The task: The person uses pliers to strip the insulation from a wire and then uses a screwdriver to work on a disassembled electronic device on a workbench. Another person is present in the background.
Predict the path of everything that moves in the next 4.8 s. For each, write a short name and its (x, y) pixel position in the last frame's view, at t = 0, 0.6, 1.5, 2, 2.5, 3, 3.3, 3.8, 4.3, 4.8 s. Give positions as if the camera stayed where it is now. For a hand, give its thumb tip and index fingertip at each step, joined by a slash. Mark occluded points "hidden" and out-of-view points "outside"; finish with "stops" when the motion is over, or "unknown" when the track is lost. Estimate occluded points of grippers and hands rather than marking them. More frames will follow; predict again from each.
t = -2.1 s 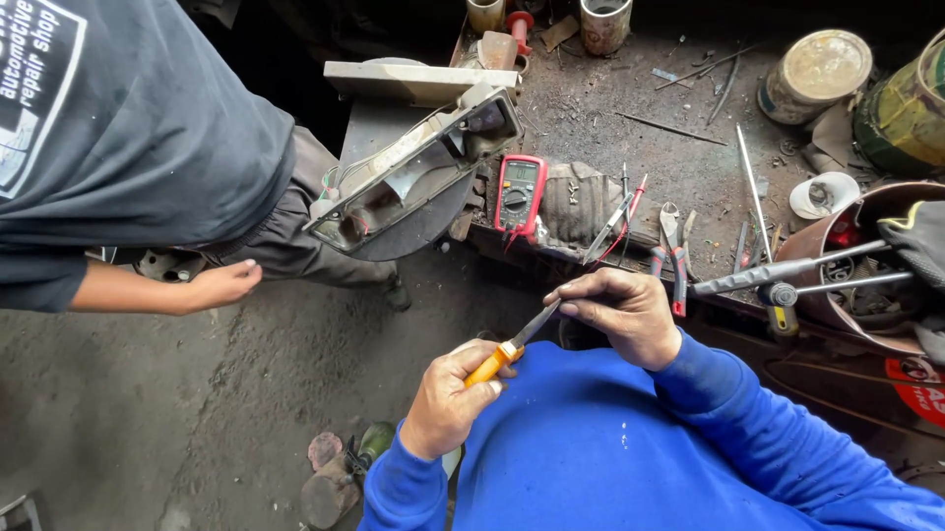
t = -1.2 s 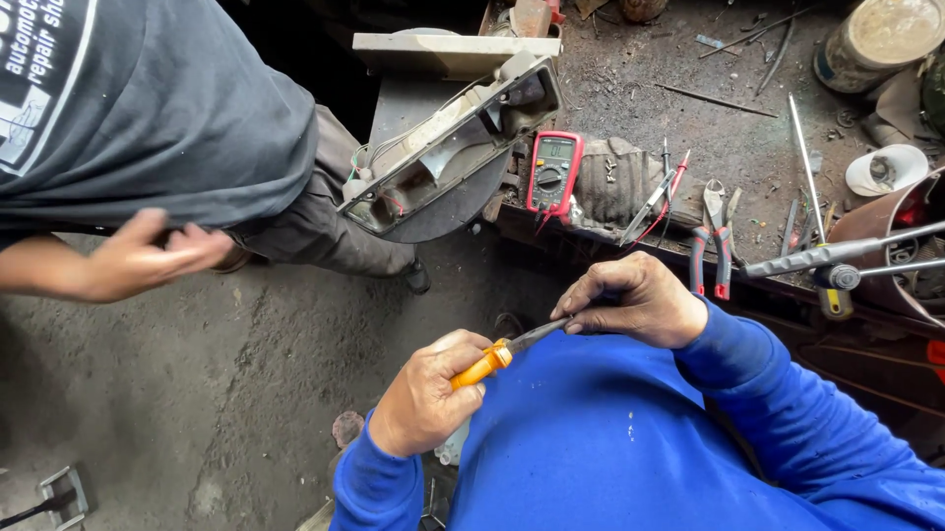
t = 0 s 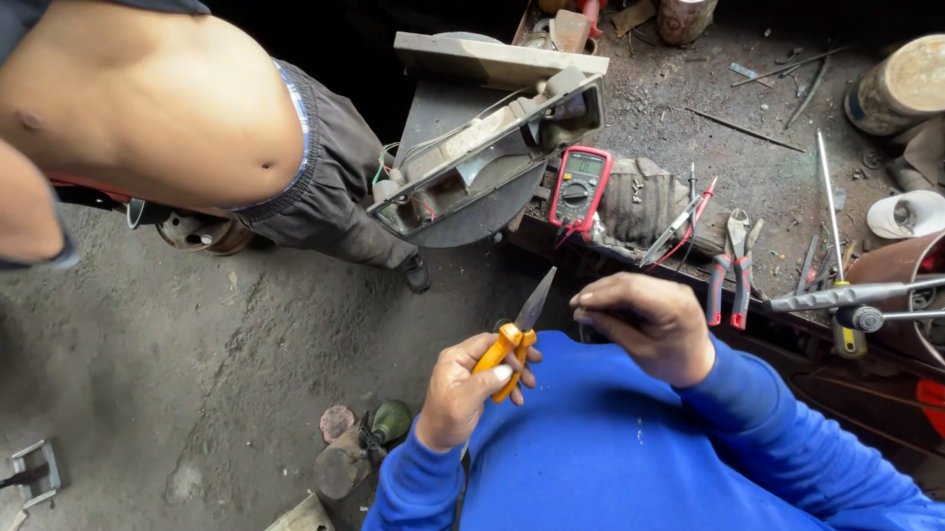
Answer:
orange-handled needle-nose pliers: (517, 333) (531, 406) (498, 359) (539, 335) (553, 347) (559, 349) (560, 348) (548, 345) (538, 307) (497, 269)
small metal wire contact: (579, 313) (553, 318) (492, 306) (457, 299) (478, 321) (483, 331) (483, 327) (475, 320) (486, 267) (454, 225)
left hand: (508, 372)/(523, 370) (534, 314)/(554, 322) (458, 282)/(474, 289) (452, 296)/(470, 297) (466, 316)/(476, 319) (476, 322)/(481, 332) (476, 319)/(479, 331) (468, 308)/(479, 322) (453, 276)/(475, 277) (464, 256)/(463, 239)
right hand: (582, 320)/(581, 307) (562, 319)/(559, 308) (517, 402)/(497, 317) (536, 372)/(524, 358) (559, 376)/(557, 367) (568, 376)/(579, 374) (567, 372)/(590, 378) (553, 368)/(561, 372) (539, 330)/(566, 339) (497, 286)/(514, 295)

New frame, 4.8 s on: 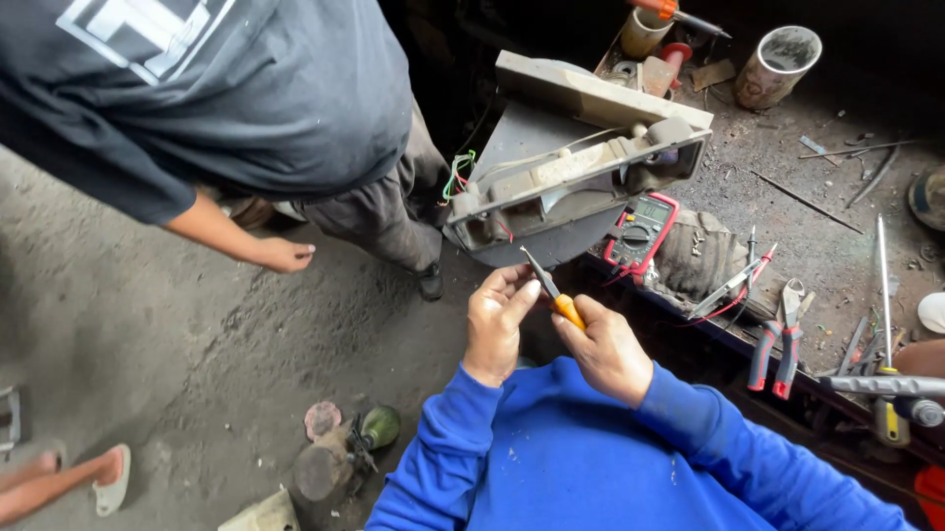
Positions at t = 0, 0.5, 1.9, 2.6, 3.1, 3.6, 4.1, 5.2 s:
orange-handled needle-nose pliers: (560, 301) (540, 312) (528, 309) (573, 329) (605, 330) (672, 359) (737, 371) (787, 403)
small metal wire contact: (523, 249) (519, 253) (516, 247) (569, 264) (589, 264) (637, 292) (687, 313) (740, 350)
left hand: (537, 283)/(534, 266) (522, 280)/(524, 265) (499, 270)/(514, 263) (510, 320)/(516, 317) (541, 326)/(546, 322) (607, 342)/(608, 338) (681, 357)/(685, 353) (753, 351)/(752, 353)
right hand: (558, 318)/(572, 329) (530, 325)/(542, 340) (517, 322)/(533, 344) (561, 342)/(573, 370) (595, 345)/(613, 372) (664, 375)/(682, 396) (733, 398)/(743, 395) (785, 427)/(799, 432)

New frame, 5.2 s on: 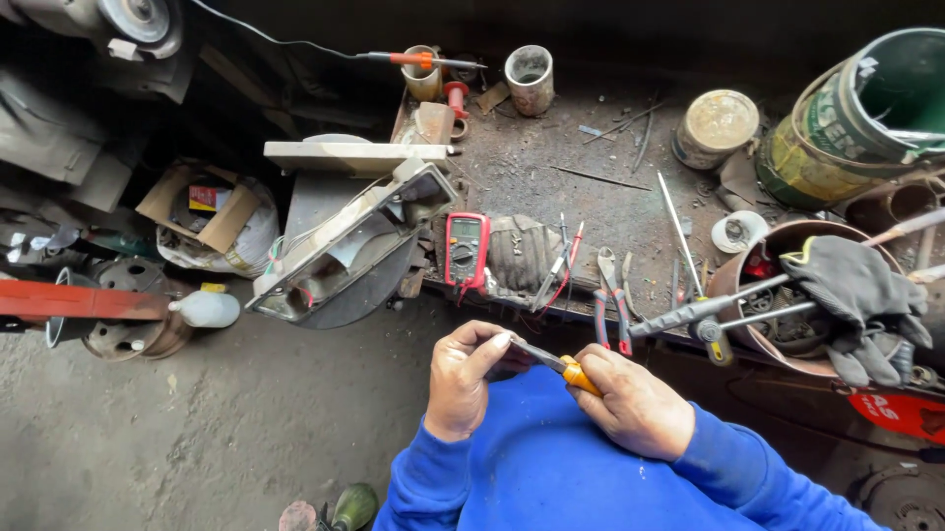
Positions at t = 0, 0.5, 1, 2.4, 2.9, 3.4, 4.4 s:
orange-handled needle-nose pliers: (570, 369) (491, 350) (401, 350) (399, 364) (404, 357) (407, 350) (423, 334)
small metal wire contact: (511, 338) (427, 333) (336, 336) (340, 339) (339, 330) (344, 323) (364, 301)
left hand: (507, 337)/(511, 339) (416, 329)/(425, 334) (315, 332)/(324, 337) (314, 338)/(327, 340) (313, 331)/(331, 332) (317, 324)/(334, 323) (340, 296)/(352, 303)
right hand: (571, 391)/(587, 390) (495, 372)/(515, 370) (400, 374)/(418, 370) (395, 387)/(407, 385) (399, 379)/(414, 378) (402, 371)/(414, 370) (420, 357)/(431, 359)

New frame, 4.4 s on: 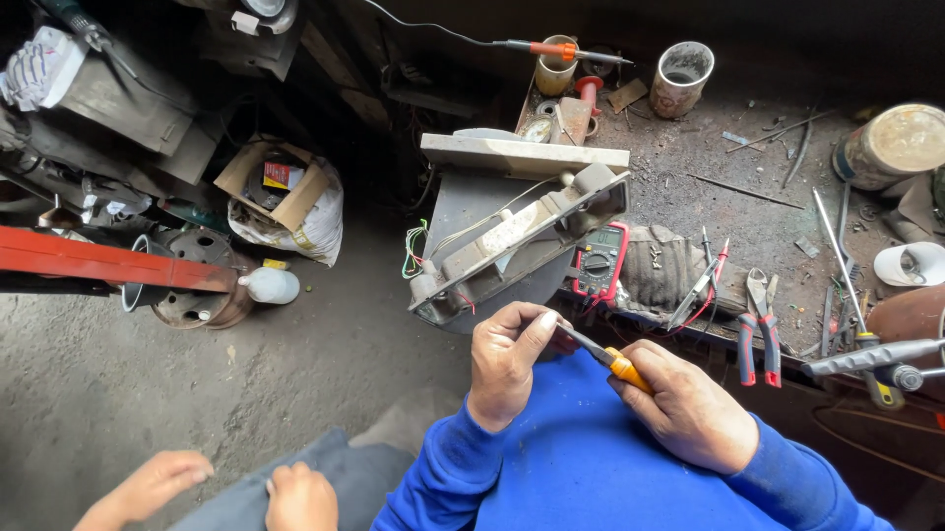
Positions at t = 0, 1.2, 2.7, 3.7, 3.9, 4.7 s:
orange-handled needle-nose pliers: (614, 360) (654, 414) (558, 502) outside (638, 528) (711, 515)
small metal wire contact: (560, 320) (595, 381) (506, 467) (550, 499) (589, 494) (654, 501)
left hand: (551, 316)/(560, 325) (589, 394)/(611, 394) (499, 476)/(508, 473) (548, 512)/(558, 514) (589, 510)/(600, 510) (663, 517)/(677, 516)
right hand: (616, 385)/(622, 387) (660, 443)/(663, 435) (560, 526)/outside outside outside outside

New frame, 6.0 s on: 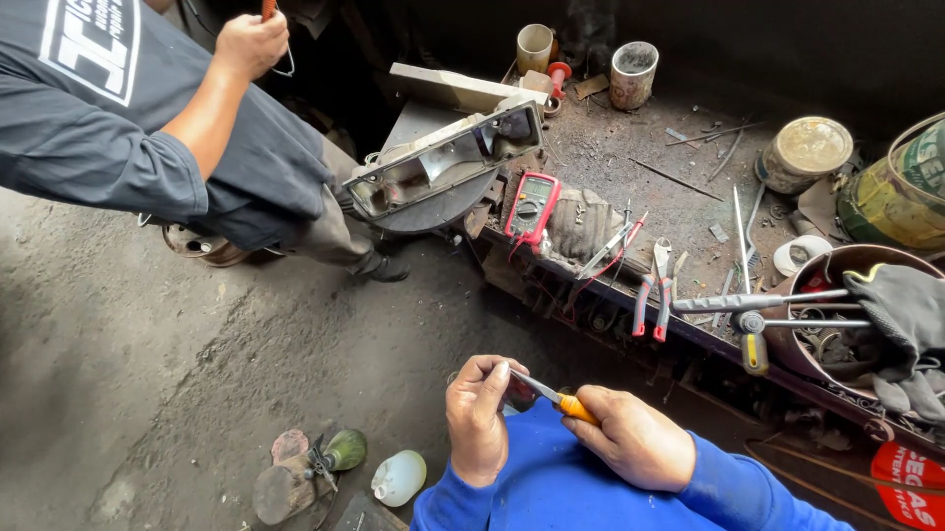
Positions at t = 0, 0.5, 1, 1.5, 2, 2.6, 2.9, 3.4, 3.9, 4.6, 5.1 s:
orange-handled needle-nose pliers: (565, 403) (552, 397) (492, 372) (471, 353) (458, 338) (415, 326) (416, 325) (451, 308) (428, 279) (422, 266) (426, 263)
small metal wire contact: (511, 369) (498, 363) (443, 333) (427, 309) (413, 292) (394, 277) (402, 272) (436, 257) (418, 232) (410, 225) (412, 223)
gray lamp housing with wires: (443, 162) (443, 162) (443, 162) (443, 162) (443, 162) (443, 162) (443, 162) (443, 162) (440, 140) stops
left hand: (504, 364)/(518, 372) (490, 358)/(504, 368) (430, 324)/(442, 334) (410, 297)/(420, 308) (391, 278)/(401, 286) (365, 277)/(372, 263) (350, 276)/(360, 253) (362, 199)/(361, 184) (363, 176)/(380, 175) (358, 169)/(357, 172) (362, 176)/(355, 177)
right hand: (562, 422)/(590, 428) (550, 418)/(574, 425) (487, 391)/(509, 401) (463, 368)/(487, 383) (451, 355)/(471, 369) (402, 341)/(417, 350) (406, 335)/(421, 357) (443, 319)/(457, 337) (417, 288)/(431, 308) (408, 278)/(420, 287) (412, 276)/(426, 287)

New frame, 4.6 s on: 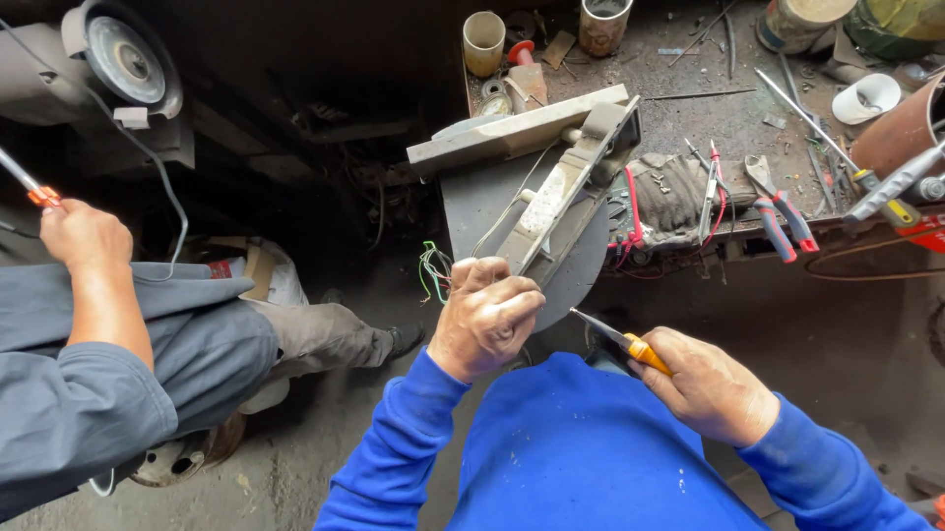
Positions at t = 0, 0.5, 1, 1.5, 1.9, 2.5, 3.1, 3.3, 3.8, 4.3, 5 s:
orange-handled needle-nose pliers: (632, 345) (629, 338) (626, 334) (626, 334) (622, 333) (619, 332) (616, 331) (617, 330) (617, 330) (617, 333) (666, 341)
small metal wire contact: (571, 310) (568, 306) (562, 309) (561, 307) (557, 307) (546, 307) (548, 309) (548, 310) (548, 312) (549, 313) (605, 303)
left hand: (531, 298)/(539, 304) (536, 302)/(531, 309) (532, 300)/(540, 288) (512, 300)/(532, 299) (509, 304)/(539, 298) (517, 301)/(531, 306) (509, 303)/(529, 308) (512, 302)/(529, 308) (516, 305)/(529, 310) (512, 305)/(527, 311) (539, 321)/(539, 321)
right hand: (634, 369)/(649, 368) (631, 363)/(655, 363) (634, 360)/(655, 359) (635, 361)/(654, 358) (628, 359)/(650, 357) (626, 357)/(647, 356) (625, 355)/(647, 353) (624, 353)/(648, 354) (625, 351)/(648, 349) (624, 354)/(649, 353) (663, 359)/(695, 367)

